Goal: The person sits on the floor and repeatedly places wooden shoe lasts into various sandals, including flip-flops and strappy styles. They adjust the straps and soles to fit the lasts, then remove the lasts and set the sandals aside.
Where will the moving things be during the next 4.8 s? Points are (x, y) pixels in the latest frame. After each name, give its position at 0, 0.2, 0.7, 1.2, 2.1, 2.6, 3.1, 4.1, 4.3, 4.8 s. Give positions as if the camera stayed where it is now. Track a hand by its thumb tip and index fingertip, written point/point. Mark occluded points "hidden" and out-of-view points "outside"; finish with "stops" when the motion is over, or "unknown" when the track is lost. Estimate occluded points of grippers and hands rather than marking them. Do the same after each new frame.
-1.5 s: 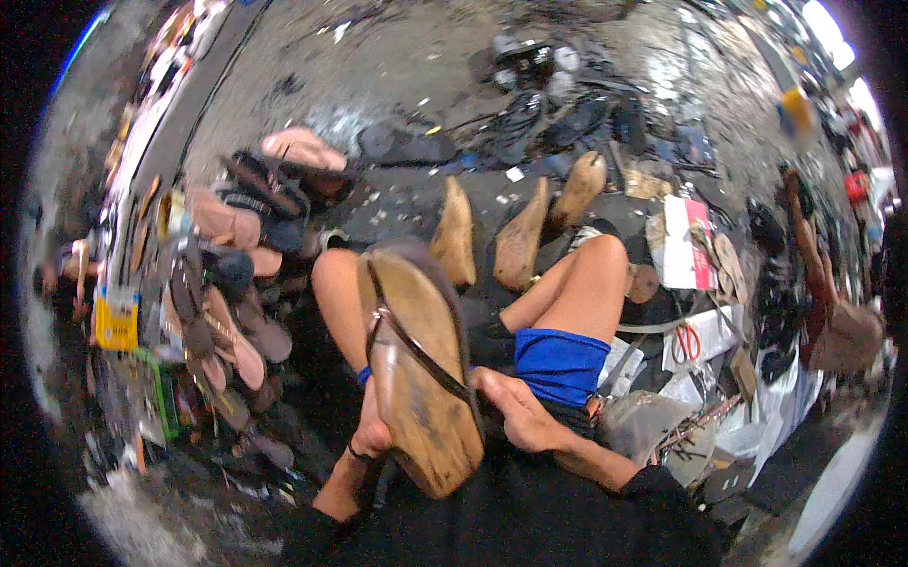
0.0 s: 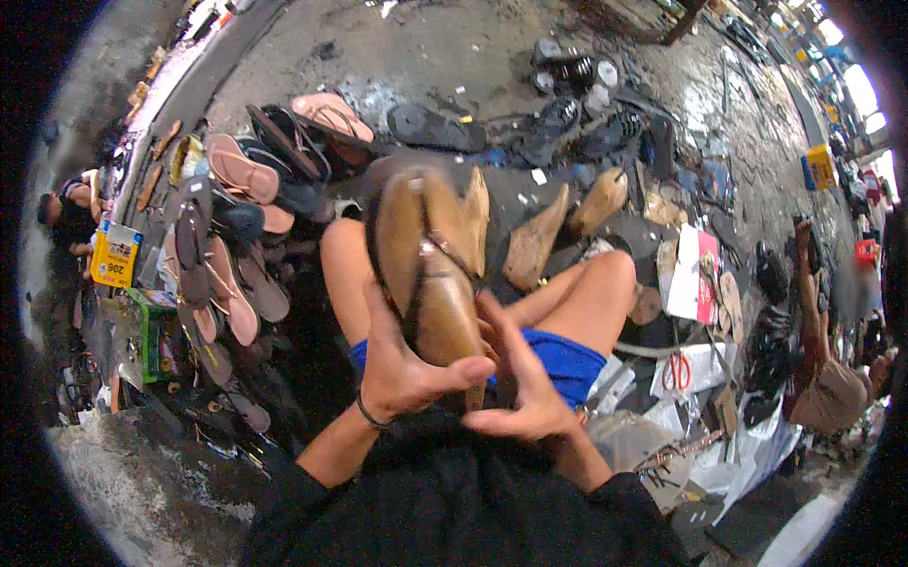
brown flip-flop: (414, 248) (481, 294) (514, 352) (519, 340) (254, 145) stops
wooden shoe last: (431, 276) (506, 333) (546, 402) (543, 399) (505, 221) (510, 205) stops
black flip-flop with rhinestone straps: (436, 129) (436, 129) (436, 129) (436, 129) (436, 129) (411, 140) (443, 307) (458, 439) (461, 441) (449, 311)
left hand: (493, 361)/(416, 254) (475, 341)/(456, 289) (479, 403)/(472, 420) (476, 396)/(491, 394) (239, 227)/(241, 222) (335, 218)/(339, 213) (434, 340)/(429, 310) (458, 474)/(450, 450) (454, 468)/(445, 449) (450, 331)/(465, 302)
right hand: (462, 416)/(469, 301) (519, 400)/(487, 319) (579, 427)/(532, 375) (557, 444)/(514, 339) (482, 198)/(499, 169) (439, 191)/(445, 175) (455, 338)/(460, 320) (504, 478)/(472, 445) (500, 479)/(468, 448) (583, 207)/(603, 214)

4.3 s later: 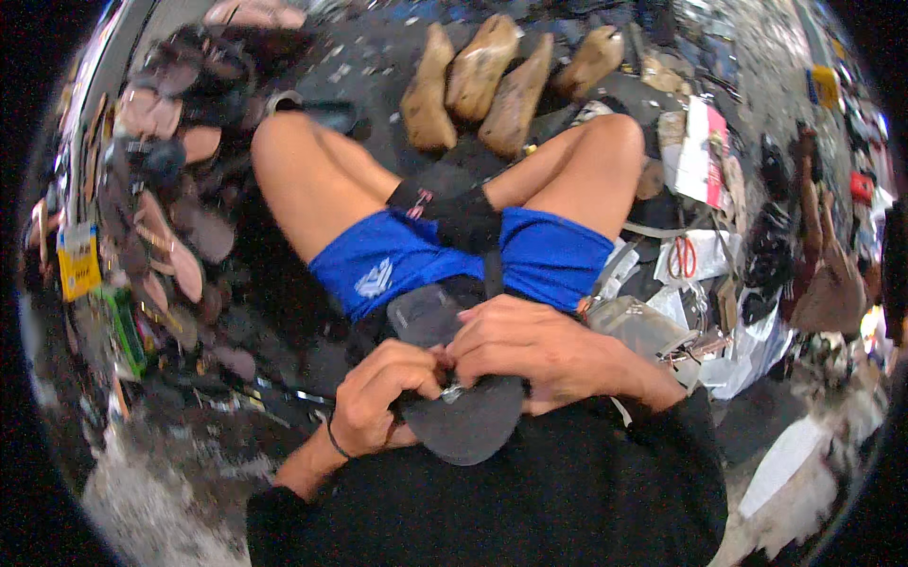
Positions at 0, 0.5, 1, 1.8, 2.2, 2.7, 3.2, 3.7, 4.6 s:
black flip-flop with rhinestone straps: (451, 380) (416, 199) (352, 153) (330, 168) (381, 181) (335, 192) (382, 271) (292, 147) (521, 283)
wooden shoe last: (590, 61) (603, 60) (438, 252) (365, 165) (382, 208) (343, 230) (371, 294) (346, 174) (562, 311)
left hand: (449, 403)/(433, 385) (421, 224)/(437, 184) (320, 173)/(394, 152) (315, 184)/(371, 146) (307, 245)/(387, 157) (252, 283)/(333, 201) (307, 420)/(368, 293) (408, 321)/(280, 167) (463, 346)/(462, 375)
right hand: (504, 410)/(461, 383) (570, 68)/(594, 77) (471, 314)/(473, 256) (384, 242)/(400, 168) (399, 267)/(414, 151) (429, 315)/(433, 237) (478, 331)/(457, 356) (431, 341)/(444, 201) (638, 345)/(556, 276)

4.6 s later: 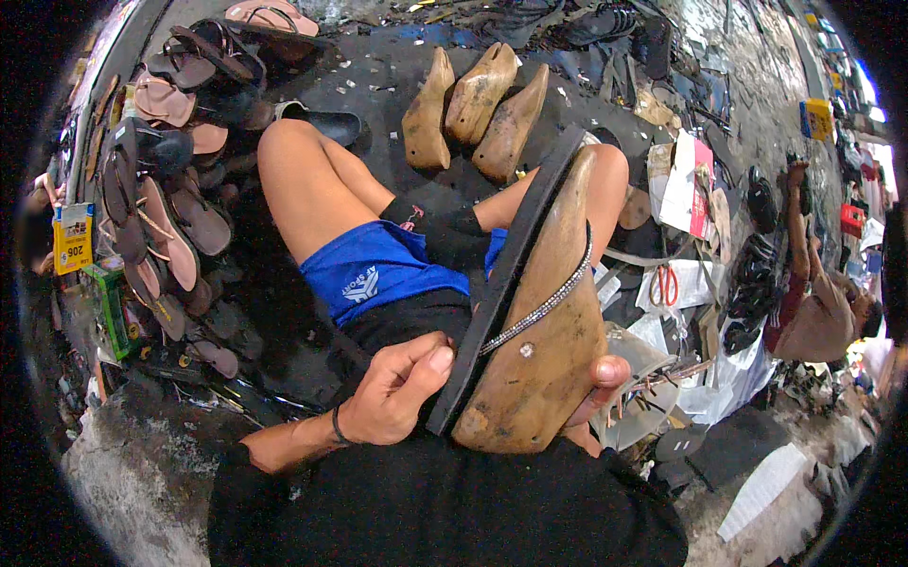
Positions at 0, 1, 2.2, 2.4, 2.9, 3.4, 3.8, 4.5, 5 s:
black flip-flop with rhinestone straps: (505, 283) (382, 133) (114, 200) (160, 169) (141, 158) (123, 148) stops
wooden shoe last: (542, 326) (533, 203) (555, 133) stops
pink flip-flop: hidden hidden hidden hidden (617, 67) (368, 142) (399, 241) (427, 369) (424, 353)
left hand: (445, 350)/(442, 379) (326, 66)/(417, 76) (96, 214)/(82, 214) (197, 188)/(188, 188) (473, 102)/(470, 75) (361, 146)/(344, 107) (386, 275)/(382, 231) (429, 410)/(431, 368) (428, 394)/(420, 360)
right hand: (614, 361)/(538, 292) (555, 236)/(548, 202) (554, 34)/(559, 29) (559, 17)/(560, 15) (643, 107)/(648, 105) (466, 236)/(477, 202) (419, 271)/(426, 249) (484, 399)/(448, 367) (464, 383)/(452, 354)

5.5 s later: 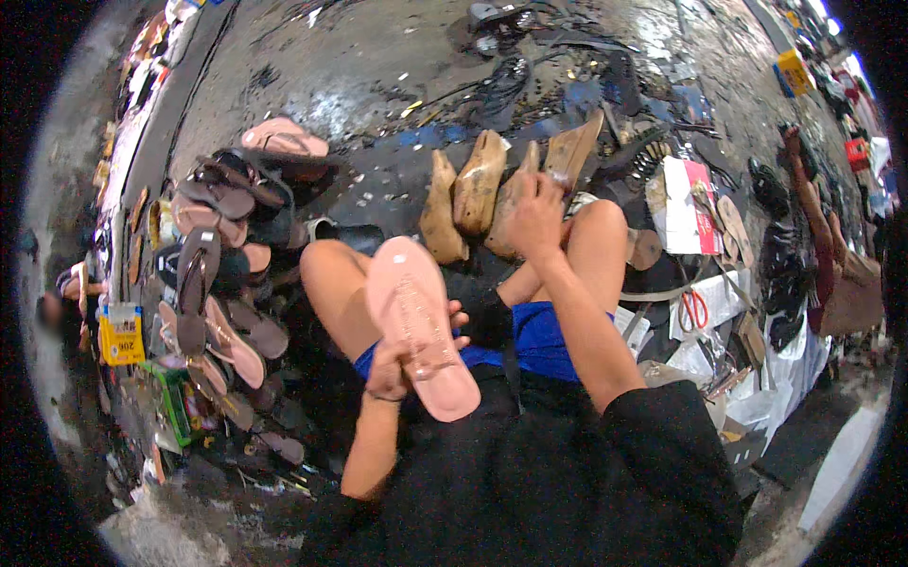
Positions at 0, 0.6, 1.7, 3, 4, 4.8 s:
pink flip-flop: (420, 326) (395, 282) (383, 230) (352, 243) (516, 352) (438, 325)
wooden shoe last: (514, 206) (540, 245) (423, 242) (396, 283) (563, 380) (476, 339)
left hand: (415, 339)/(434, 291) (386, 264)/(406, 249) (396, 256)/(410, 233) (426, 424)/(366, 277) (479, 403)/(483, 428) (397, 296)/(452, 271)
right hand: (520, 214)/(533, 177) (584, 283)/(536, 259) (426, 306)/(447, 244) (465, 377)/(462, 314) (624, 406)/(544, 343) (480, 382)/(497, 316)

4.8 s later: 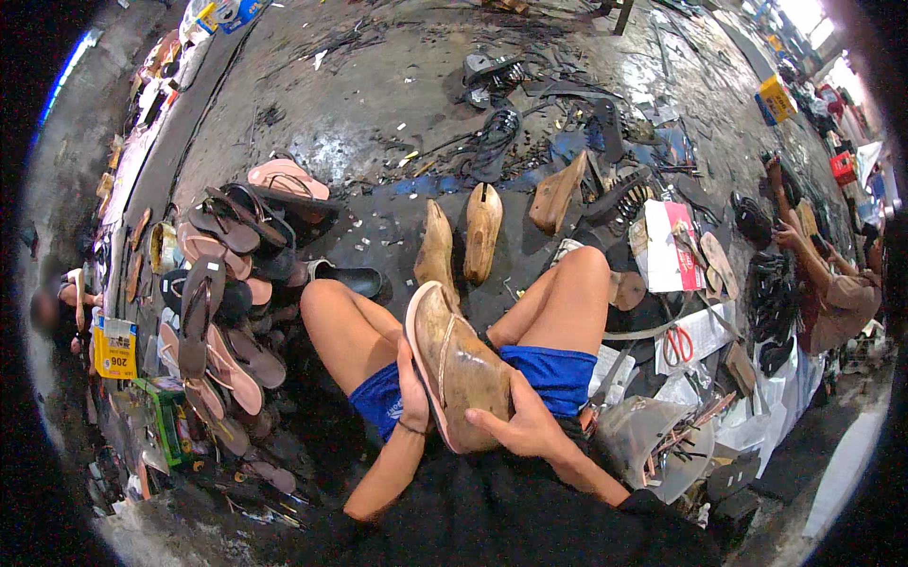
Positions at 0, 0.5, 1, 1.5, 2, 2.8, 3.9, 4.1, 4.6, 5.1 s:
wooden shoe last: (558, 194) (558, 194) (558, 194) (558, 194) (558, 194) (558, 194) (558, 194) (561, 182) (532, 281) (398, 359)
pink flip-flop: (430, 361) (432, 307) (374, 262) (183, 232) stops
wooden shoe last: (465, 376) (511, 246) stops
black flip-flop with rhinestone straps: hidden hidden hidden hidden (482, 145) (478, 276) (396, 362) (418, 361) (398, 324) (379, 353)
left hand: (392, 334)/(443, 313) (369, 278)/(430, 256) (334, 265)/(317, 247) (294, 239)/(293, 242) (461, 113)/(440, 111) (454, 287)/(430, 237) (384, 357)/(369, 335) (434, 375)/(440, 337) (374, 305)/(413, 295) (357, 361)/(411, 332)
right hand: (469, 414)/(485, 354) (489, 292)/(506, 255) (443, 272)/(448, 242) (486, 278)/(486, 265) (546, 222)/(546, 217) (500, 267)/(489, 255) (512, 227)/(521, 202) (526, 200)/(559, 188) (587, 291)/(548, 283) (412, 399)/(426, 351)

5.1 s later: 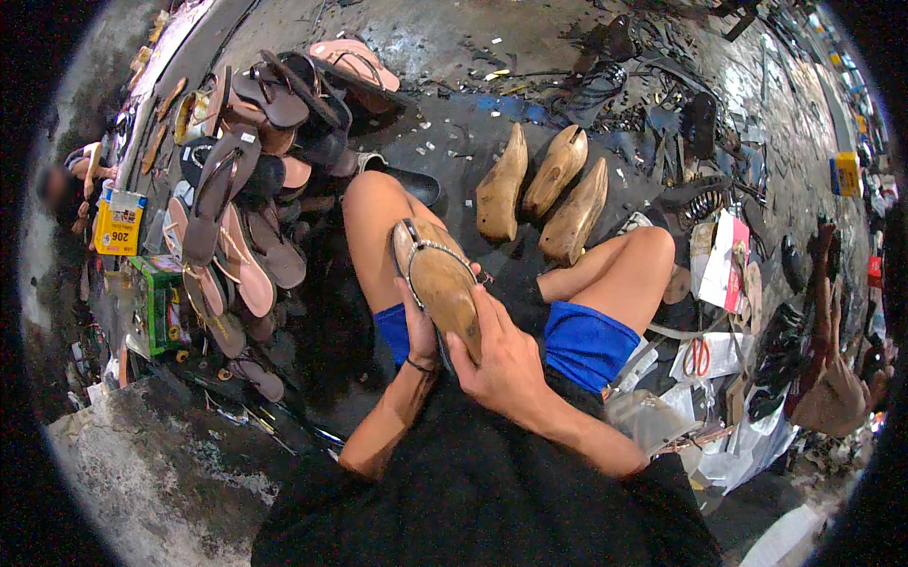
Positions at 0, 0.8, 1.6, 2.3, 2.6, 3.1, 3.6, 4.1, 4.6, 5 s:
wooden shoe last: (443, 288) (463, 276) (451, 336) (563, 332) (573, 339) (518, 333) (519, 304) (635, 200) stops
black flip-flop with rhinestone straps: (423, 276) (470, 255) (466, 306) (533, 310) (543, 321) (503, 290) (465, 217) (536, 285) (180, 253) (223, 228)
left hand: (393, 279)/(458, 259) (401, 283)/(474, 242) (388, 454)/(449, 306) (513, 333)/(495, 271) (501, 366)/(512, 349) (458, 344)/(488, 322) (429, 197)/(474, 195) (508, 221)/(573, 245) (159, 261)/(137, 254) (375, 173)/(383, 155)
right hand: (453, 339)/(481, 288) (478, 327)/(500, 235) (522, 354)/(491, 347) (594, 381)/(540, 311) (624, 410)/(590, 331) (588, 439)/(527, 313) (531, 359)/(558, 305) (567, 218)/(566, 186) (563, 115)/(592, 120) (532, 119)/(562, 117)

